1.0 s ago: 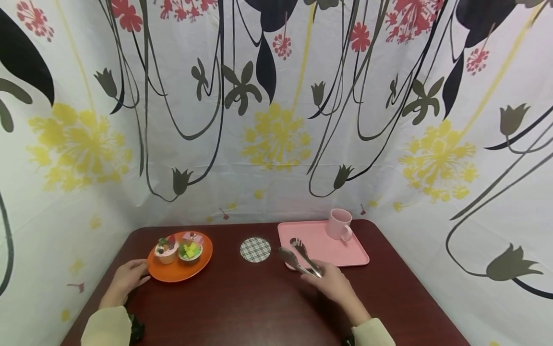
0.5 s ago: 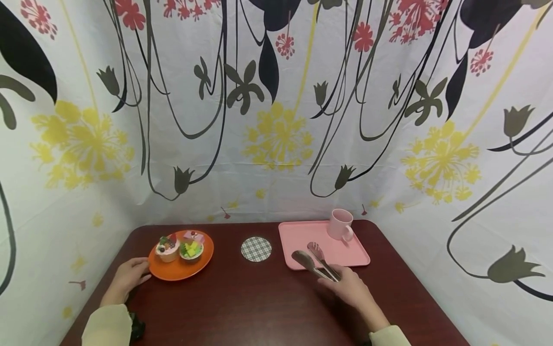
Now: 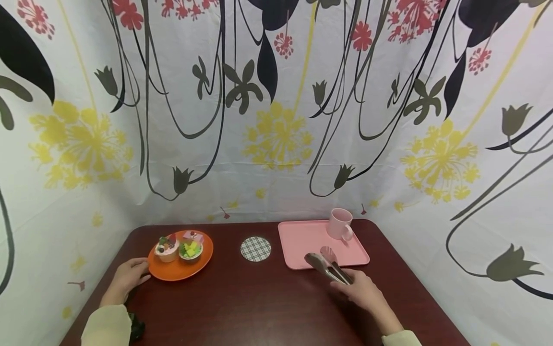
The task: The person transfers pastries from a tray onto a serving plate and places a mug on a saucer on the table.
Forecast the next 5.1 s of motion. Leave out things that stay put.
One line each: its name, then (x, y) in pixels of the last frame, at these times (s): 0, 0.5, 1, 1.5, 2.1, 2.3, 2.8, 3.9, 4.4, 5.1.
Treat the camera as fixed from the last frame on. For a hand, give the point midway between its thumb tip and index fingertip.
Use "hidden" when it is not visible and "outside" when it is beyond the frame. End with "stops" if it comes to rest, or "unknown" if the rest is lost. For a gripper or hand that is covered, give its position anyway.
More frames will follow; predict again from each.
metal tongs: (344, 281) (359, 281) (370, 281) (372, 282) (369, 282) (369, 283) (369, 285) (369, 287) (369, 287) (361, 279)
left hand: (151, 259) (151, 258) (151, 259) (152, 258) (151, 259) (151, 259) (151, 259) (149, 259) (139, 260) (170, 216)
right hand: (339, 280) (356, 279) (369, 277) (372, 278) (371, 280) (370, 283) (369, 286) (369, 279) (368, 274) (375, 252)

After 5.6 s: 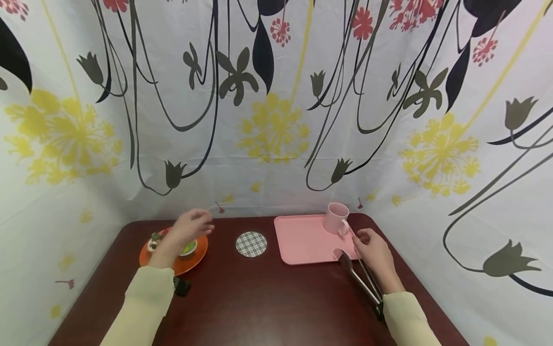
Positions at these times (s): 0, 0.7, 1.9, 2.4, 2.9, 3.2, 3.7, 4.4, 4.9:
left hand: (215, 215) (238, 228) (237, 238) (240, 239) stops
right hand: (361, 235) (355, 222) (350, 223) (349, 224) (348, 227) (347, 226) stops

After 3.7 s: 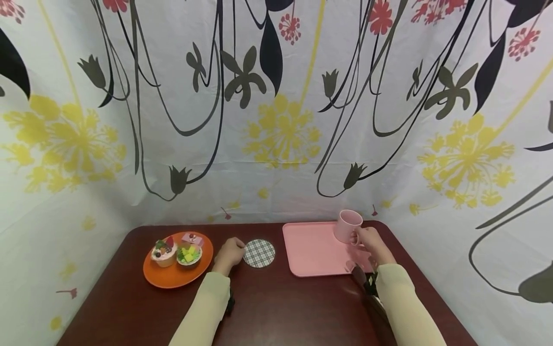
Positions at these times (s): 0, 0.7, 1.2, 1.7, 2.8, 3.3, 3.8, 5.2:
pink mug: (348, 226) (346, 224) (346, 225) (345, 224) (340, 223) (330, 220) (318, 222) (287, 228)
right hand: (360, 236) (359, 232) (360, 232) (359, 230) (353, 229) (342, 230) (332, 231) (304, 243)

